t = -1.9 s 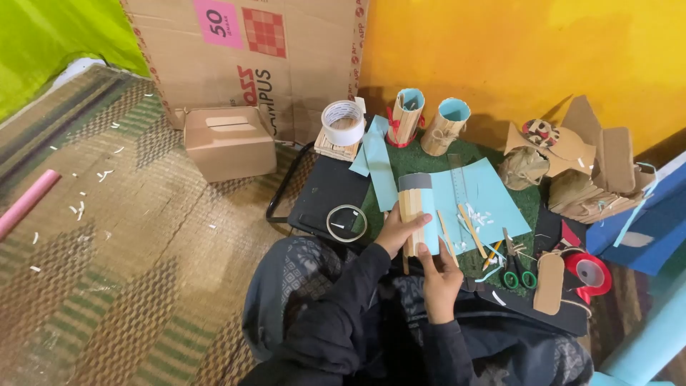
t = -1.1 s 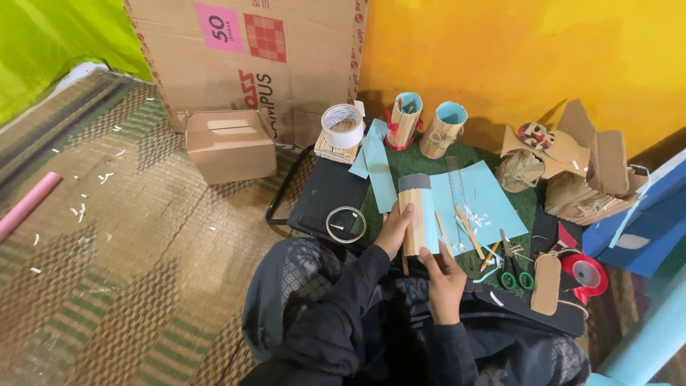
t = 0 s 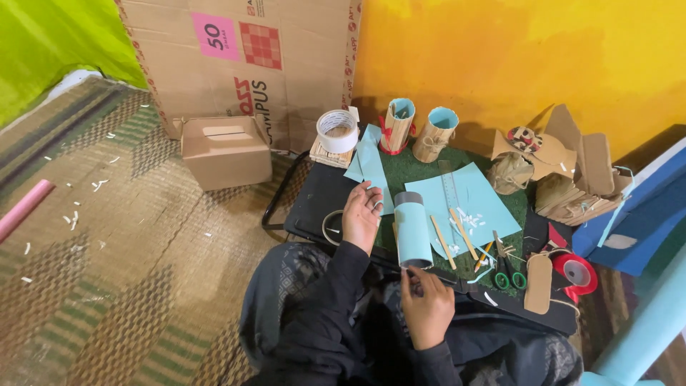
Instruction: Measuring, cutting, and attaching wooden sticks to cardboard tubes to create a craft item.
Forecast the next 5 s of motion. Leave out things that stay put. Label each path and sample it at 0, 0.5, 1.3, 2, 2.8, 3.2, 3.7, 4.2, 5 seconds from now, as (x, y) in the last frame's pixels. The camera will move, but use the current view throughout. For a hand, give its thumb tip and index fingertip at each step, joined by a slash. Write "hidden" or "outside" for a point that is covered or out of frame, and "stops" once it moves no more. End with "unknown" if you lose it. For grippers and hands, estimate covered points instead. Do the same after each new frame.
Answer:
wooden craft stick: (399, 249) (393, 256) (404, 259) (414, 275) (399, 262) (406, 272) (399, 276) stops
left hand: (363, 196)/(367, 183) (375, 245)/(376, 237) (400, 287)/(401, 279) (410, 298)/(406, 296) (401, 288)/(398, 284) (387, 284)/(392, 279) (377, 282)/(385, 277) (399, 288)/(396, 269) (408, 289)/(406, 284)
right hand: (408, 274)/(412, 270) (395, 282)/(398, 279) (409, 302)/(411, 291) (411, 305)/(414, 306) (422, 298)/(420, 294) (460, 234)/(461, 226) (436, 265)/(430, 255) (418, 301)/(414, 289) (413, 303)/(412, 295)

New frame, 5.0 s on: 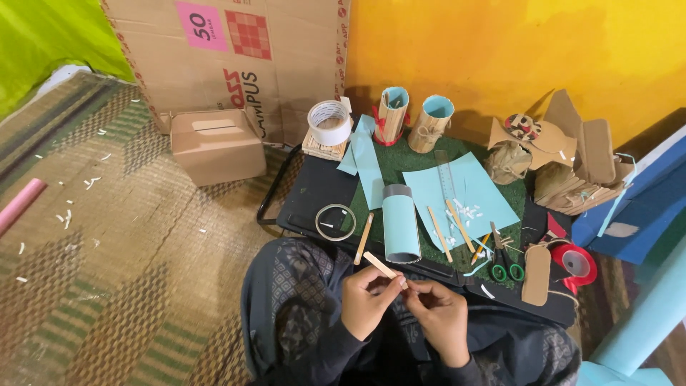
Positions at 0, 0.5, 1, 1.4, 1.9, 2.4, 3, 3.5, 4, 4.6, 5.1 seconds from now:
tube covered in blue paper and wooden sticks: (401, 223) (401, 223) (401, 223) (401, 223) (401, 223) (401, 223) (401, 223) (401, 223) (408, 239) (404, 264) (410, 268)
wooden craft stick: (390, 272) (388, 274) (373, 266) (373, 269) (385, 275) (393, 279) (401, 286) (437, 258) (446, 289) (428, 288) (418, 286)
left hand: (403, 282)/(401, 277) (399, 282)/(398, 276) (385, 275)/(384, 268) (386, 276)/(385, 271) (392, 287)/(394, 280) (393, 290)/(379, 276) (398, 297)/(399, 292) (381, 255)/(386, 242) (397, 264)/(389, 240) (396, 278)/(399, 244) (406, 286)/(402, 245)
right hand: (409, 295)/(408, 288) (410, 294)/(408, 285) (400, 292)/(404, 281) (415, 280)/(416, 278) (461, 231)/(456, 223) (405, 289)/(398, 278) (405, 292)/(390, 283) (432, 265)/(427, 267) (442, 296)/(435, 286) (425, 302)/(426, 285) (422, 299)/(423, 294)

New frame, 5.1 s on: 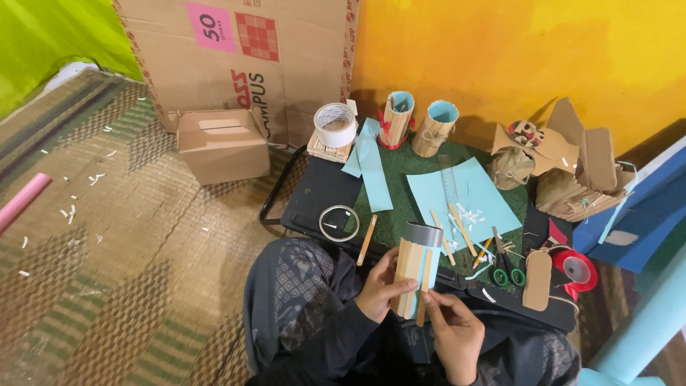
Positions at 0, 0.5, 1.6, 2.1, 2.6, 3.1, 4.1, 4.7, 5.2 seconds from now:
tube covered in blue paper and wooden sticks: (416, 270) (416, 272) (410, 268) (408, 269) (409, 267) (406, 267) (404, 262) (420, 285) (437, 306)
wooden craft stick: (423, 287) (422, 286) (413, 279) (412, 279) (415, 278) (408, 274) (410, 270) (422, 297) (438, 323)
left hand: (412, 287)/(408, 248) (413, 289)/(405, 252) (409, 282)/(399, 253) (409, 281)/(398, 253) (412, 283)/(399, 252) (402, 272)/(399, 257) (407, 275)/(399, 253) (418, 299)/(410, 259) (421, 353)/(437, 273)
right hand: (427, 300)/(428, 296) (424, 298)/(425, 296) (417, 305)/(416, 285) (416, 302)/(416, 283) (419, 299)/(421, 281) (436, 290)/(437, 275) (409, 310)/(410, 291) (433, 306)/(453, 268) (452, 315)/(458, 285)

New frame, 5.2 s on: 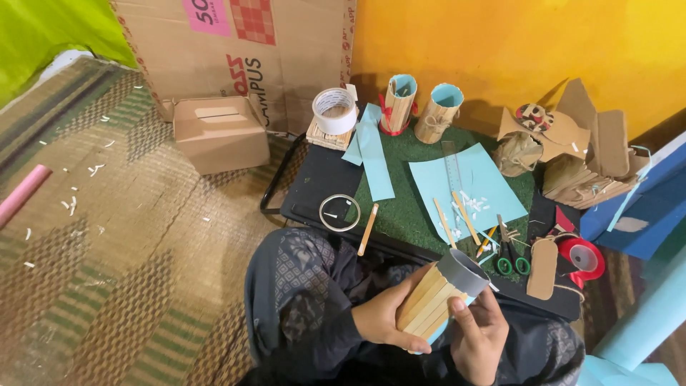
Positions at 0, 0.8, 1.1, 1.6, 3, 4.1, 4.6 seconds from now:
tube covered in blue paper and wooden sticks: (441, 299) (433, 285) (434, 287) (430, 285) (398, 301) (390, 318) (388, 321)
wooden craft stick: (442, 315) hidden hidden hidden (397, 312) (385, 331) (384, 335)
green-handled scissors: (508, 251) (508, 251) (508, 251) (508, 251) (505, 293) (495, 316) (494, 325)
left hand: (424, 348)/(440, 265) (418, 332)/(418, 256) (416, 324)/(418, 259) (415, 324)/(414, 258) (370, 337)/(405, 272) (355, 344)/(403, 290) (349, 346)/(402, 294)
right hand: (456, 306)/(463, 276) (450, 305)/(467, 295) (452, 312)/(464, 303) (519, 280)/(532, 267) (520, 321)/(515, 292) (532, 353)/(500, 320) (530, 359)/(502, 329)

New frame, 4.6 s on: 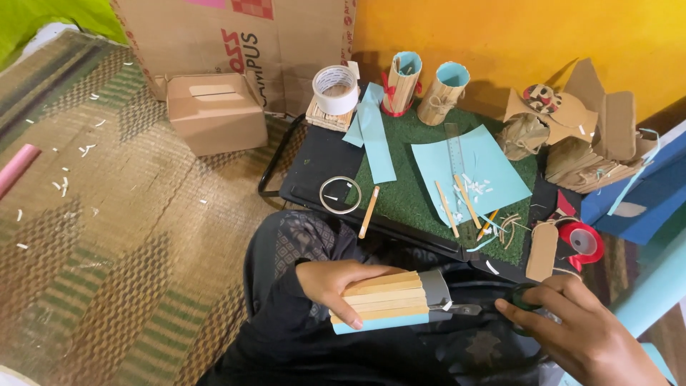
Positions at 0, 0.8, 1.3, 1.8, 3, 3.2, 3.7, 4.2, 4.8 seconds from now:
tube covered in blue paper and wooden sticks: (390, 301) (391, 295) (406, 281) (410, 289) (416, 271) (414, 268) (406, 263) (409, 267) (402, 256)
green-handled scissors: (495, 305) (495, 318) (476, 334) (475, 335) (469, 338) (469, 336) (486, 332) (469, 332) (470, 319)
left hand: (351, 326)/(404, 275) (355, 326)/(406, 268) (374, 325)/(403, 245) (375, 330)/(410, 251) (382, 302)/(409, 247) (383, 298)/(406, 244) (384, 297)/(389, 236) (385, 297)/(394, 240) (384, 286)/(388, 231)
right hand: (529, 337)/(503, 308) (518, 345)/(514, 328) (481, 376)/(481, 332) (478, 373)/(475, 337) (488, 366)/(474, 342) (488, 370)/(476, 345) (481, 366)/(493, 351) (467, 373)/(479, 342) (473, 356)/(479, 335)

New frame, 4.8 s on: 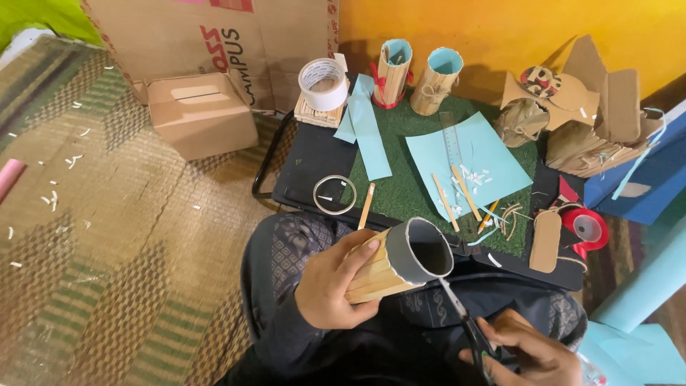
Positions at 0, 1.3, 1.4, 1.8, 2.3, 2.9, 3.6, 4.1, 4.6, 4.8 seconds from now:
tube covered in blue paper and wooden sticks: (394, 262) (420, 180) (418, 180) (417, 191) stops
wooden craft stick: (367, 209) (367, 209) (367, 209) (367, 209) (366, 219) (373, 243) (373, 255) (373, 258) (372, 254) (368, 250)
green-handled scissors: (468, 322) (505, 216) (503, 217) (499, 230) stops
left hand: (378, 292)/(377, 238) (426, 198)/(403, 172) (424, 196)/(403, 173) (342, 237)/(340, 236) (361, 246)/(362, 244) (377, 260)/(380, 256) (382, 269)/(382, 268) (381, 272)/(382, 269) (382, 268)/(382, 269) (376, 263)/(376, 263)
right hand: (473, 357)/(478, 336) (509, 238)/(510, 244) (507, 242)/(506, 244) (505, 283)/(507, 275) (395, 269)/(396, 258) (388, 274)/(385, 268) (388, 277)/(390, 272) (389, 279)/(393, 279) (396, 278)/(397, 273) (399, 276)/(398, 270)

